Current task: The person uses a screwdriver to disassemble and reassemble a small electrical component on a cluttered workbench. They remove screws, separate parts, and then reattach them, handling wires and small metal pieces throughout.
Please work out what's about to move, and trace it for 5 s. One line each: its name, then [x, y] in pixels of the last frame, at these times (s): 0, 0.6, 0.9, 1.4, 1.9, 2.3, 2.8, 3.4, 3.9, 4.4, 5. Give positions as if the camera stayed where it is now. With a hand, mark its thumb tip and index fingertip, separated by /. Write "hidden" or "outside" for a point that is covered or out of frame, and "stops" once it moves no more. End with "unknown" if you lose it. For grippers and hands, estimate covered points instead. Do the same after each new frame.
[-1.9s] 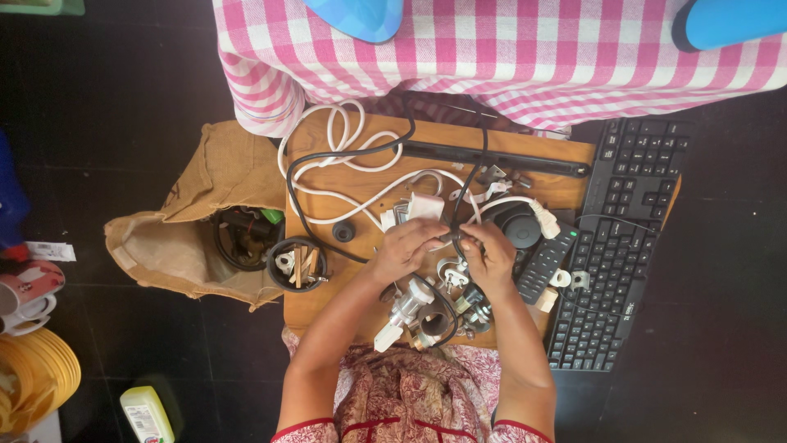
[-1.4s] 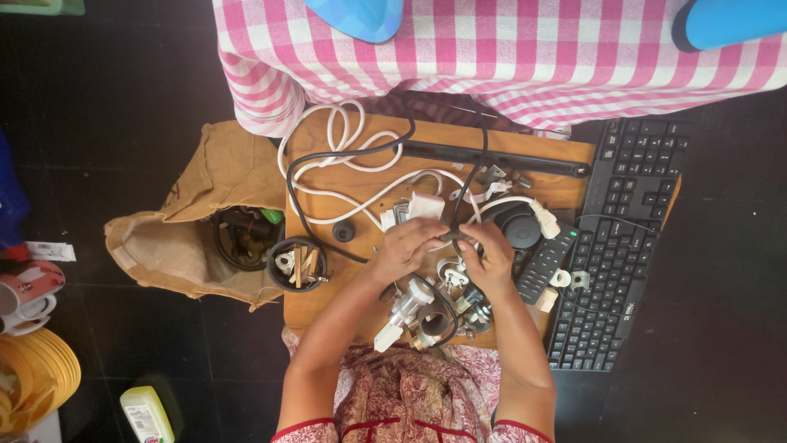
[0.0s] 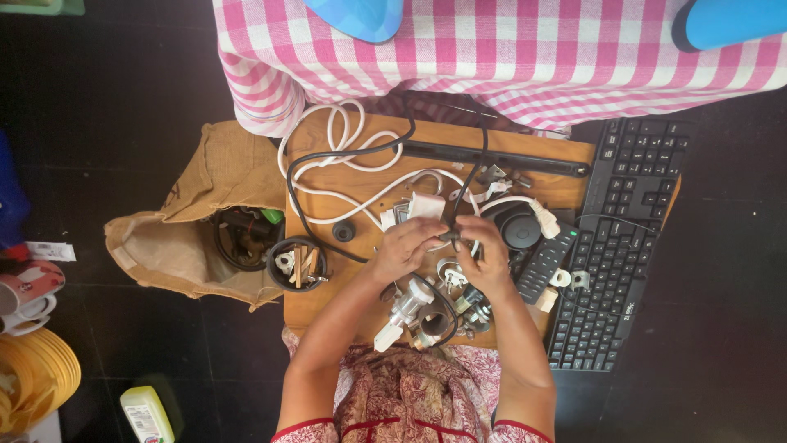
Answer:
small dark metal bolt assembly: [449, 235] [447, 237] [445, 240] [448, 237] [452, 237] [437, 230] [423, 224] [405, 213] [400, 209] [429, 210] [429, 212]
small silver spanner: hidden hidden hidden hidden [396, 284] [396, 284] [396, 284] [392, 272] [402, 263] [454, 235] [453, 234]
left hand: [439, 240]/[444, 227] [436, 241]/[439, 230] [434, 242]/[437, 232] [436, 242]/[440, 231] [440, 243]/[444, 231] [428, 234]/[431, 223] [408, 229]/[414, 217] [392, 220]/[394, 205] [396, 221]/[391, 206] [418, 223]/[421, 214] [423, 228]/[425, 217]
right hand: [454, 236]/[461, 226] [472, 270]/[460, 222] [474, 274]/[463, 227] [455, 242]/[465, 224] [457, 238]/[467, 218] [511, 296]/[515, 283] [486, 293]/[489, 280] [403, 296]/[400, 280] [400, 276]/[405, 272] [457, 246]/[460, 230] [456, 240]/[459, 226]

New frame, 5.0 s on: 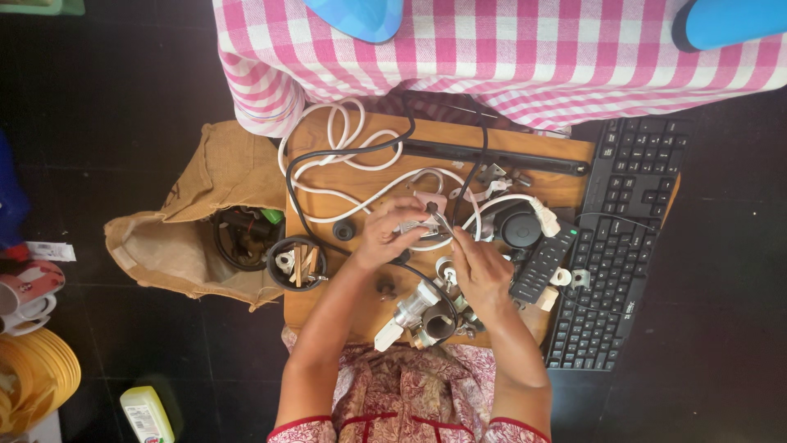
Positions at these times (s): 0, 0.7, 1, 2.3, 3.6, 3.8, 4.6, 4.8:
small dark metal bolt assembly: [428, 212] [428, 218] [439, 230] [434, 221] [425, 227] [424, 221] stops
small silver spanner: [451, 234] [486, 263] [487, 260] [454, 238] stops
left hand: [421, 229]/[423, 217] [418, 225]/[421, 216] [427, 235]/[429, 229] [425, 227]/[426, 216] [423, 240]/[413, 228] [416, 232]/[414, 221] [419, 229]/[422, 221] [421, 231]/[423, 224]
right hand: [454, 241]/[458, 226] [471, 258]/[473, 247] [473, 249]/[489, 246] [455, 246]/[460, 232] [448, 243]/[458, 230] [444, 236]/[453, 225] [452, 240]/[454, 227] [454, 241]/[457, 227]

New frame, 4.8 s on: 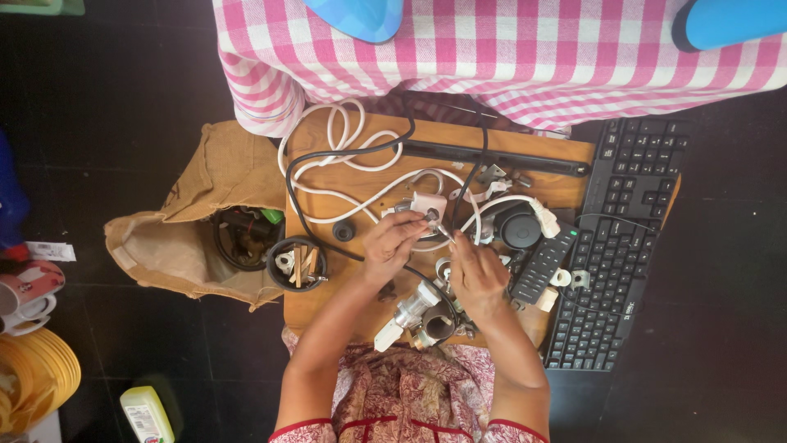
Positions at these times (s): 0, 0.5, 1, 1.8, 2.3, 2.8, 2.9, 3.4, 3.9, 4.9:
small dark metal bolt assembly: [430, 219] [432, 226] [431, 239] [433, 219] [434, 227] [429, 229] [426, 221] [436, 225] [421, 215] [437, 219]
small silver spanner: [450, 239] [450, 238] [448, 242] [452, 231] [451, 240] [459, 253] [468, 268] [463, 255] [451, 237] [454, 237]

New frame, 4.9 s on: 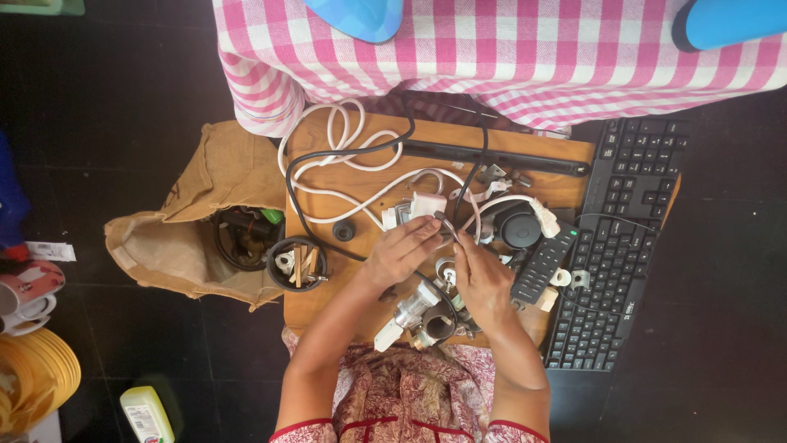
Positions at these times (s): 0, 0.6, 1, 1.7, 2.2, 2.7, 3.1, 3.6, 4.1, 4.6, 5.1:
small dark metal bolt assembly: [438, 219] [432, 224] [432, 226] [442, 235] [442, 232] [443, 232] [438, 230] [447, 237] [438, 226] [432, 218] [432, 220]
small silver spanner: [455, 237] [449, 234] [472, 246] [464, 256] [482, 278] [477, 267] [481, 243] [479, 255] [481, 249] [461, 235] [454, 240]
left hand: [429, 242]/[433, 236] [418, 230]/[422, 219] [418, 229]/[424, 222] [431, 238]/[436, 226] [430, 236]/[433, 226] [430, 237]/[432, 227] [422, 230]/[425, 219] [435, 242]/[437, 232] [423, 228]/[425, 218] stops
right hand: [458, 246]/[463, 231] [448, 230]/[454, 222] [459, 236]/[467, 220] [449, 241]/[450, 236] [459, 252]/[451, 239] [451, 244]/[457, 228] [457, 241]/[464, 212] [450, 240]/[460, 226] [475, 241]/[478, 204] [462, 244]/[468, 225] [454, 248]/[460, 230]

